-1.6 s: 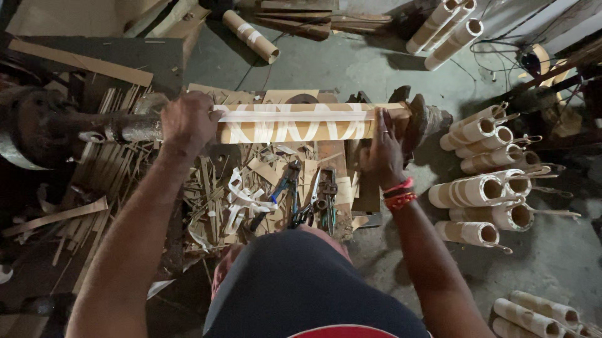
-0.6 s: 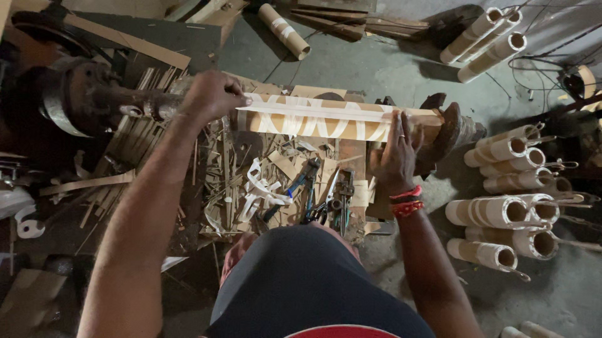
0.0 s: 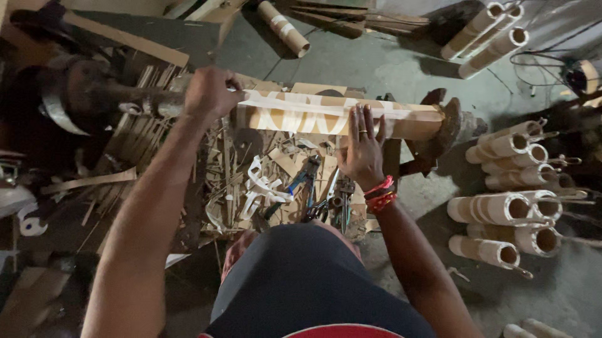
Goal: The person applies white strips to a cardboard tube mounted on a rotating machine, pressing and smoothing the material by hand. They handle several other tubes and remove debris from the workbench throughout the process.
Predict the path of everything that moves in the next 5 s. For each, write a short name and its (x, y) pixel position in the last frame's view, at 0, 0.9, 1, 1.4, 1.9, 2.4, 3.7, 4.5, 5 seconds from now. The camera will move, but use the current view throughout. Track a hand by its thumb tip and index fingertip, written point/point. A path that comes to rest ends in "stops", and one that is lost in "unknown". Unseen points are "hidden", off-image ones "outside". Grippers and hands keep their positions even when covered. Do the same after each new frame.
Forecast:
long white strip: (327, 109) (324, 109) (324, 110) (321, 109) (317, 107) (312, 105) (308, 104) (312, 104) (320, 107)
left hand: (246, 97)/(240, 91) (235, 95)/(232, 91) (232, 96)/(231, 92) (228, 91)/(225, 88) (225, 88)/(216, 82) (221, 88)/(217, 81) (205, 96)/(200, 86) (192, 114)/(196, 98) (240, 142)/(232, 105)
right hand: (339, 145)/(356, 109) (289, 151)/(283, 109) (283, 152)/(277, 110) (261, 149)/(251, 109) (244, 144)/(230, 99) (223, 124)/(245, 77) (221, 132)/(232, 78) (239, 98)/(233, 75) (248, 80)/(256, 57)

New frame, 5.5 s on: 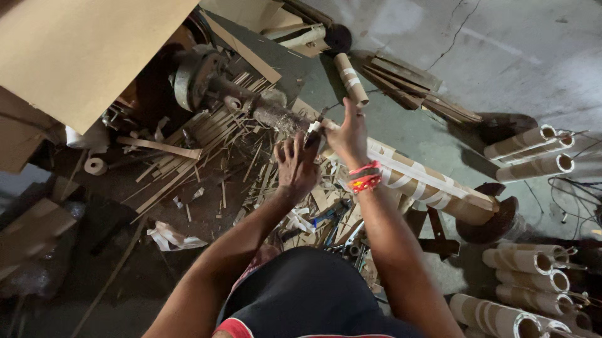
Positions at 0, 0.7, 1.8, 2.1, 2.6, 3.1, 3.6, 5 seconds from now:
long white strip: (395, 165) (397, 166) (396, 170) (398, 173) (402, 176) (400, 171) stops
left hand: (310, 165)/(317, 134) (310, 164)/(316, 135) (311, 160)/(316, 136) (319, 172)/(337, 140) (328, 173)/(345, 147) (330, 175)/(348, 151) (323, 179)/(341, 149) (309, 235)/(302, 203)
right hand: (326, 122)/(347, 96) (324, 124)/(340, 109) (338, 170)/(356, 144) (369, 181)/(390, 163) (450, 217)/(492, 214) (447, 214)/(483, 208) (417, 205)/(453, 196) (467, 224)/(500, 211)

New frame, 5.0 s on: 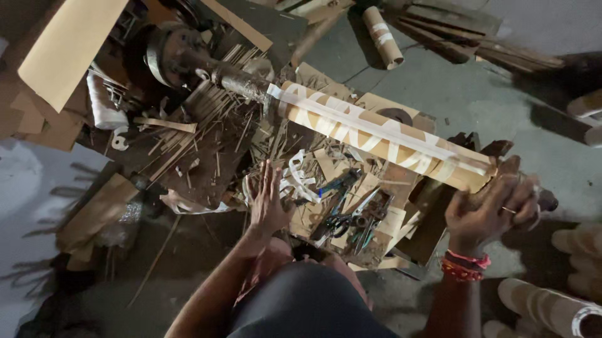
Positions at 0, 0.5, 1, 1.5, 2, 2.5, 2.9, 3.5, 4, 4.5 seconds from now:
cardboard tube with white zigzag wrapping: (378, 136) (389, 135) (389, 137) (391, 140) (392, 137) (386, 138) (387, 137) (387, 138) (387, 137) (384, 134)
long white strip: (372, 128) (384, 125) (386, 121) (387, 121) (392, 115) (386, 114) (386, 114) (386, 114) hidden hidden
metal spindle with end discs: (237, 81) (245, 80) (248, 88) (249, 91) (251, 84) (247, 89) (248, 87) (248, 88) (246, 87) (242, 85)
left hand: (292, 200)/(277, 168) (294, 206)/(279, 174) (294, 204)/(274, 175) (288, 131)/(262, 112) (285, 109)/(277, 106) (286, 110)/(275, 103) (285, 111)/(270, 100) (288, 109)/(273, 98) (287, 105)/(271, 94) (284, 99)/(275, 94)
right hand: (464, 189)/(508, 173) (478, 188)/(519, 168) (490, 187)/(520, 164) (497, 189)/(525, 164) (505, 184)/(525, 160) (503, 181)/(515, 163) (506, 180)/(517, 170) (512, 176)/(522, 167) (512, 168)/(521, 165) (515, 156)/(516, 160)

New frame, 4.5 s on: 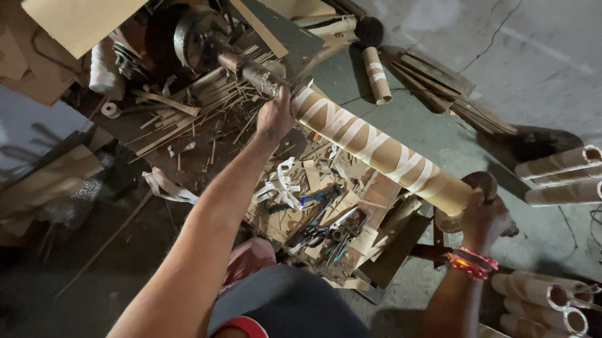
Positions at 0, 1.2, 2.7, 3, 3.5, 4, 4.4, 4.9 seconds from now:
cardboard tube with white zigzag wrapping: (378, 150) (373, 146) (368, 135) stops
metal spindle with end discs: (259, 77) (250, 66) (268, 74) stops
left hand: (292, 101)/(285, 94) (294, 79)/(286, 79) (267, 46)/(266, 35) (269, 44)/(266, 31) (268, 41)/(263, 41) (264, 32)/(263, 30) (265, 33)/(262, 35) (264, 36)/(260, 38)
right hand: (480, 192)/(479, 196) (484, 173)/(488, 176) (271, 85)/(288, 79) (281, 89)/(294, 86) (262, 113)/(267, 110) (315, 116)/(313, 94) (311, 106)/(310, 85) (330, 126)/(333, 102)

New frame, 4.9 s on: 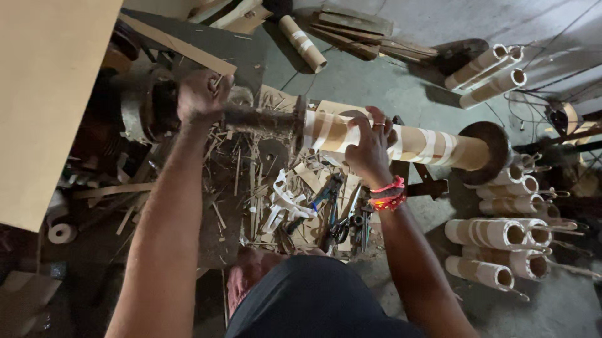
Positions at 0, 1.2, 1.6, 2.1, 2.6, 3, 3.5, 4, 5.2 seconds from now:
left hand: (231, 77)/(220, 78) (229, 81)/(219, 83) (222, 78)/(212, 85) (220, 78)/(209, 86) stops
right hand: (356, 150)/(350, 125) (390, 163)/(402, 136) (396, 168)/(404, 139) (387, 167)/(406, 137) (384, 165)/(392, 131) (416, 169)/(426, 140) (405, 175)/(416, 142) (434, 177)/(445, 146) (400, 168)/(405, 136)

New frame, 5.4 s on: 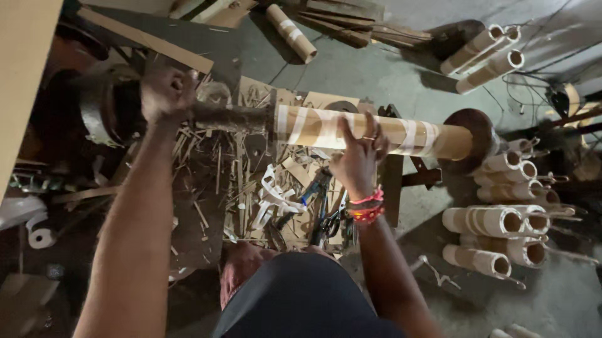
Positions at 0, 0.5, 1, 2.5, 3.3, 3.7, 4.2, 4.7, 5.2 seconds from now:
left hand: (194, 73)/(184, 79) (198, 72)/(185, 81) (196, 76)/(184, 81) (189, 80)/(183, 81) (189, 82)/(183, 83) (191, 77)/(182, 81) (194, 69)/(182, 77) (198, 71)/(187, 69) (225, 85)/(217, 76)
right hand: (344, 156)/(343, 118) (303, 147)/(288, 110) (406, 154)/(417, 125) (395, 160)/(402, 126) (414, 166)/(428, 132) (355, 157)/(353, 121) (327, 150)/(327, 109) (277, 171)/(270, 145) (210, 133)/(216, 118)

